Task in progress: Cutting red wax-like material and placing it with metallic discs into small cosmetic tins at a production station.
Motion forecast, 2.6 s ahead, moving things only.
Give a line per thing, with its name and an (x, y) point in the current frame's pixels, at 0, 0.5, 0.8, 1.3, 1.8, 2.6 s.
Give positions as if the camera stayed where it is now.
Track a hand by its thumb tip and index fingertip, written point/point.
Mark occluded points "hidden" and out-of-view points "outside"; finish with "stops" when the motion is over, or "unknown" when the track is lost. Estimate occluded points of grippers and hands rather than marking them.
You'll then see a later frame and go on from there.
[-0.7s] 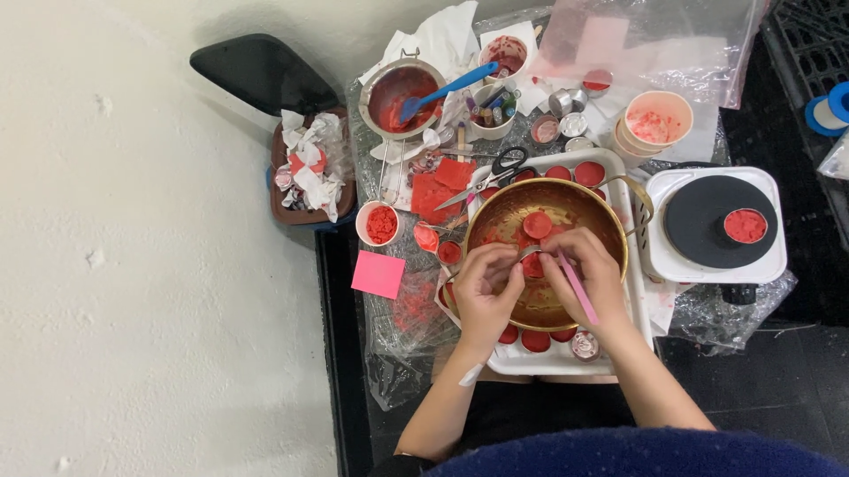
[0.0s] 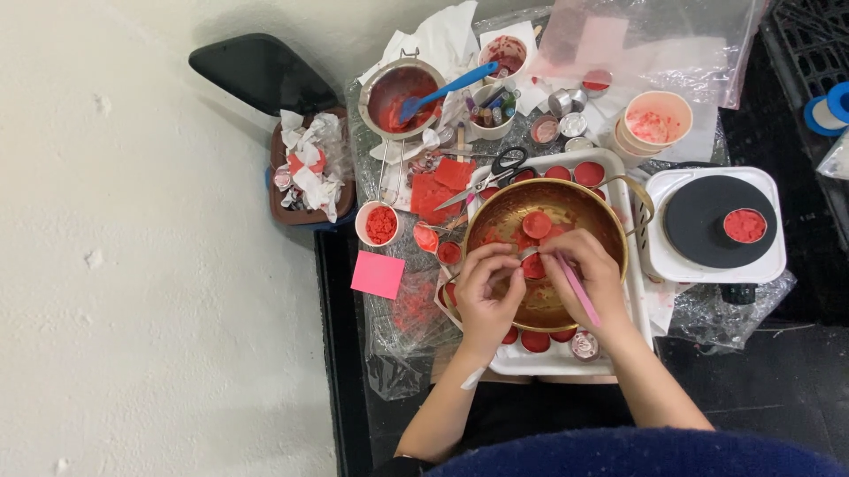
small metal tin of red wax: (529, 257) (528, 258) (510, 251) (512, 251) (490, 251) (525, 261)
pink tweezers: (576, 288) (582, 278) (575, 281) (553, 260) (547, 263) (566, 255)
left hand: (521, 269)/(516, 261) (534, 276)/(519, 239) (523, 267)/(497, 235) (525, 267)/(501, 235) (506, 264)/(477, 237) (540, 276)/(515, 248)
right hand: (544, 260)/(545, 248) (548, 260)/(545, 247) (565, 255)/(554, 233) (539, 261)/(535, 240) (553, 257)/(551, 233) (552, 257)/(560, 246)

